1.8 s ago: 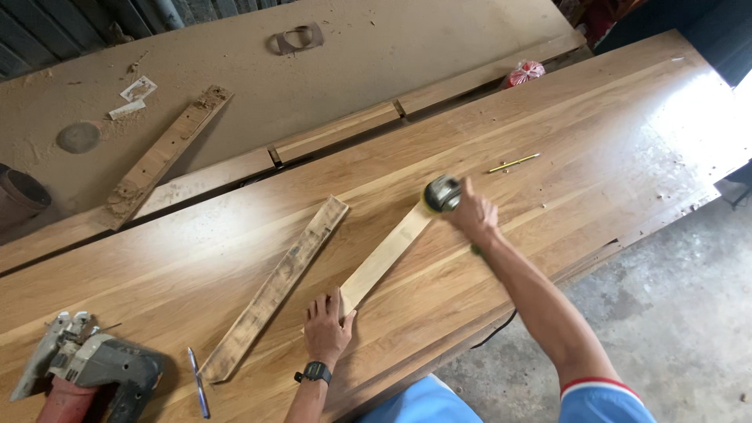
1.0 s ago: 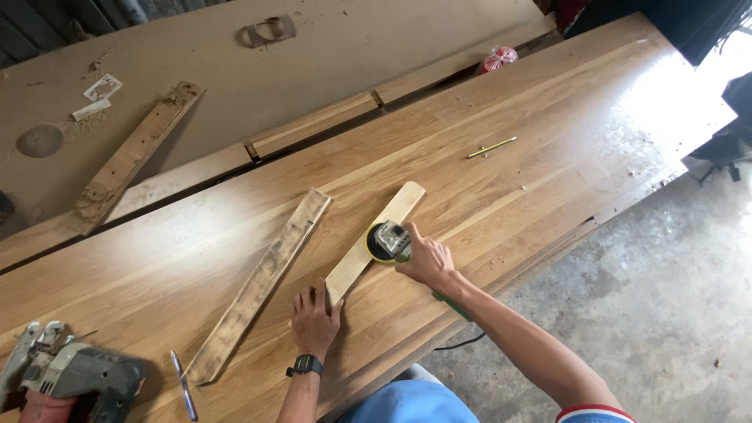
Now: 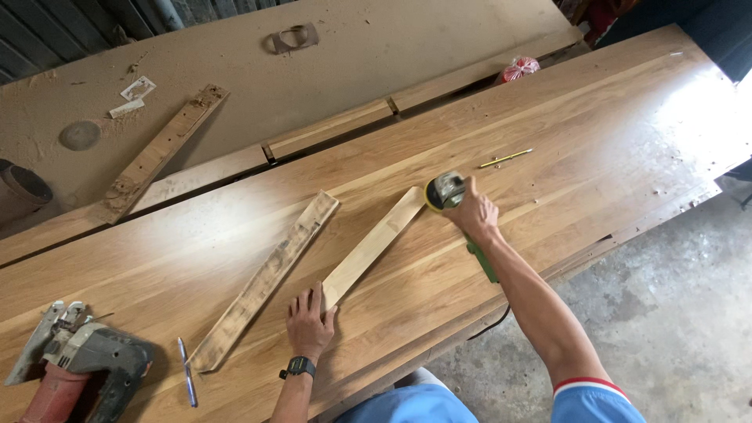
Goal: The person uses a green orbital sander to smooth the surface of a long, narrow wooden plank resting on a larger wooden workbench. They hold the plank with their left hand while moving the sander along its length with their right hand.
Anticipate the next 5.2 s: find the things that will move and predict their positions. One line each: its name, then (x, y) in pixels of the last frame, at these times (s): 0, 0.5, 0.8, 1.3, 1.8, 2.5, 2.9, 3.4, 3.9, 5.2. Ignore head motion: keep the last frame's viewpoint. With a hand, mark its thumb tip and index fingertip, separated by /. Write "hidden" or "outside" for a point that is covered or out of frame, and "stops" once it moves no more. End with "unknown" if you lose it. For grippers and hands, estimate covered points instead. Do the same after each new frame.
green sander with yellow disc: (464, 223) (468, 221) (456, 235) (380, 305) (369, 307) (380, 296) (435, 240) (391, 283) (435, 251) (444, 247)
smooth pale wooden plank: (371, 248) (365, 246) (360, 249) (358, 250) stops
left hand: (334, 308)/(318, 283) (329, 306)/(306, 284) (310, 291)/(299, 284) (302, 309)/(287, 301) (299, 307)/(290, 299) (297, 309)/(287, 304) stops
right hand: (441, 212)/(465, 187) (446, 206)/(473, 183) (433, 222)/(459, 192) (350, 305)/(368, 260) (338, 309)/(356, 262) (348, 296)/(365, 251) (405, 232)/(430, 198) (355, 282)/(383, 236) (403, 247)/(431, 212) (417, 235)/(447, 200)

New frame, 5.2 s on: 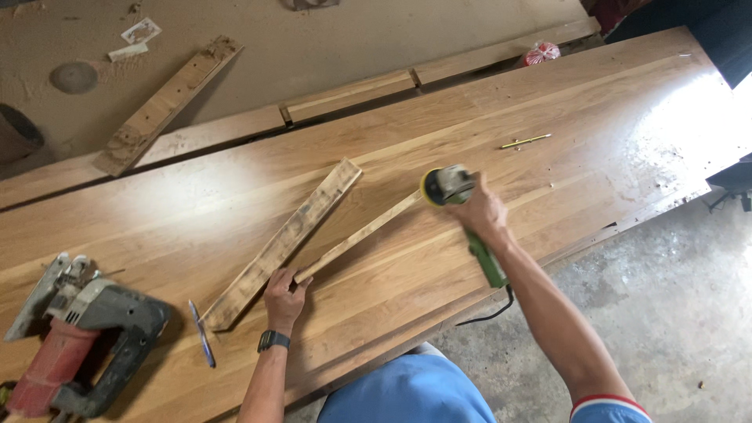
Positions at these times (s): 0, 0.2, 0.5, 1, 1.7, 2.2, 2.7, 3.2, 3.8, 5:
green sander with yellow disc: (469, 222) (417, 259) (369, 292) (383, 281) (473, 289) (417, 296) (390, 300) (393, 296) (386, 301) (479, 233)
smooth pale wooden plank: (374, 226) (377, 225) (381, 220) (382, 219) (388, 226) (406, 219) (406, 218) (406, 219) (406, 220) (396, 224)
left hand: (310, 277)/(300, 271) (312, 276)/(302, 272) (312, 277)/(302, 266) (313, 276)/(305, 269) (320, 282)/(314, 276) (339, 275)/(334, 267) (339, 275)/(335, 267) (340, 275)/(336, 267) (340, 275)/(334, 270) (337, 273)/(329, 270)
right hand: (443, 208)/(475, 176) (388, 256)/(408, 213) (335, 296)/(349, 250) (352, 281)/(370, 236) (461, 255)/(492, 252) (386, 287)/(415, 248) (359, 300)/(375, 258) (362, 295)/(378, 255) (357, 302)/(375, 256) (452, 219)/(481, 190)

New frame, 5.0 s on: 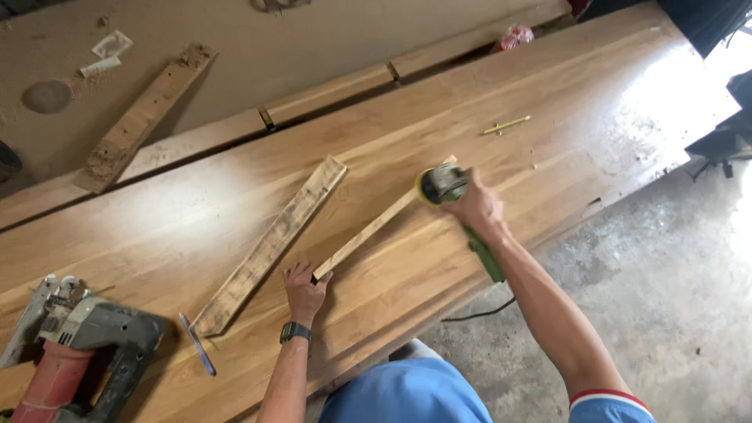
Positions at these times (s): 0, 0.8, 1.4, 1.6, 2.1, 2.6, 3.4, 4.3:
green sander with yellow disc: (465, 219) (488, 198) (490, 197) (480, 208) (436, 241) (520, 196) (539, 378) outside
smooth pale wooden plank: (384, 217) (380, 220) (377, 223) (375, 224) (379, 221) (389, 212) (384, 254) (398, 286)
left hand: (330, 272)/(321, 269) (323, 274)/(315, 270) (324, 272)/(317, 273) (324, 273)/(317, 268) (321, 275)/(318, 266) (341, 266)/(326, 244) (386, 263)/(401, 260) (406, 314)/(427, 288)
right hand: (438, 208)/(464, 176) (465, 185)/(490, 157) (470, 183)/(491, 156) (448, 198)/(477, 169) (409, 242)/(430, 205) (511, 171)/(533, 159) (562, 356)/(544, 354) (509, 417)/(515, 416)

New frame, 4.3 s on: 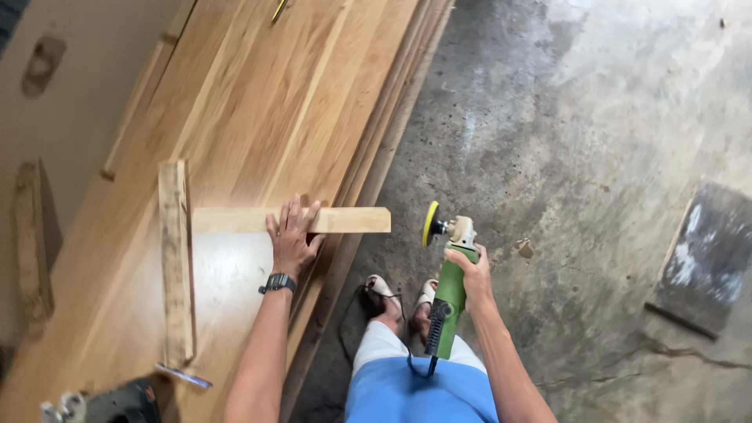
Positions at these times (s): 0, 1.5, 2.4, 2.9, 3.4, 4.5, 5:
green sander with yellow disc: (452, 277) (427, 272) (427, 274) (428, 268) (426, 272) (440, 292) (412, 314)
left hand: (324, 235)/(318, 202) (334, 234)/(322, 206) (333, 233)/(321, 205) (333, 234)/(321, 206) (332, 235)/(320, 207) (328, 226)/(329, 217) (331, 225)/(330, 223)
right hand: (444, 252)/(460, 246) (403, 253)/(428, 238) (405, 252)/(428, 242) (408, 247)/(437, 231) (402, 251)/(431, 235) (422, 266)/(440, 257) (387, 298)/(409, 276)

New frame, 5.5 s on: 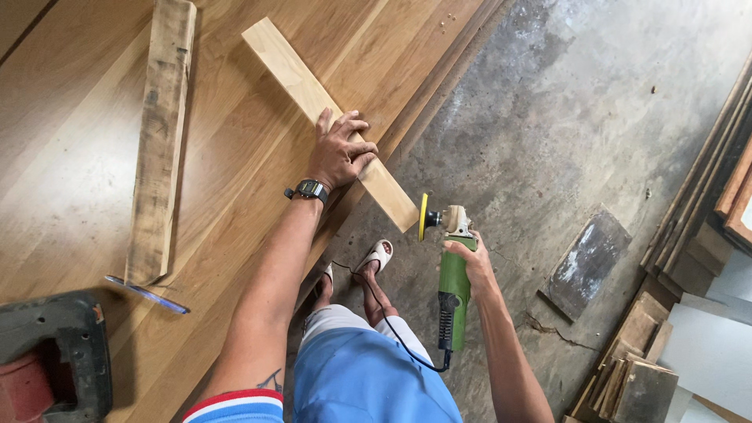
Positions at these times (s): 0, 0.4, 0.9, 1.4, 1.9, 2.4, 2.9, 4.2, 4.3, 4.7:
green sander with yellow disc: (455, 269) (448, 271) (419, 291) (406, 295) (442, 276) (460, 268) (433, 281) (368, 277) (373, 271) (394, 234)
smooth pale wooden plank: (331, 123) (331, 124) (331, 126) (329, 125) (330, 125) (334, 124) (381, 113) (370, 136) stops
left hand: (377, 155)/(375, 152) (376, 155)/(375, 153) (377, 153)/(376, 150) (375, 153)/(374, 151) (375, 156)/(373, 154) (379, 142)/(328, 99) (376, 158)/(395, 103) (349, 145)/(364, 120) stops
right hand: (439, 244)/(451, 231) (439, 243)/(448, 238) (423, 261)/(429, 261) (412, 266)/(425, 266) (428, 254)/(446, 238) (457, 237)/(465, 237) (435, 254)/(438, 253) (347, 280)/(385, 248) (350, 272)/(388, 242) (376, 232)/(414, 207)

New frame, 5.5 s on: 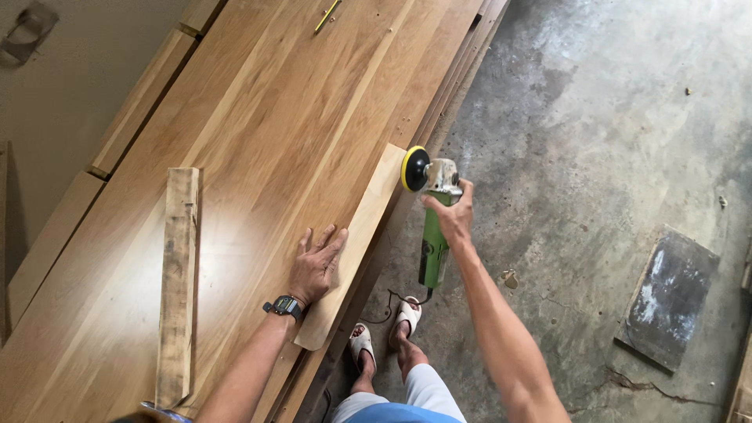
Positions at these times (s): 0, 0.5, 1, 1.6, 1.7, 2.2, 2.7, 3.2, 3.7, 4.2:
green sander with yellow disc: (437, 213) (423, 229) (385, 320) (356, 399) (360, 386) (395, 297) (442, 201) (409, 258) (362, 368) (367, 361)
right hand: (422, 197)/(453, 181) (405, 216)/(437, 196) (366, 313)/(400, 289) (338, 396)/(374, 366) (342, 385)/(379, 357) (376, 292)/(412, 268) (425, 191)/(459, 173) (391, 252)/(425, 228) (341, 372)/(378, 334) (348, 361)/(381, 331)

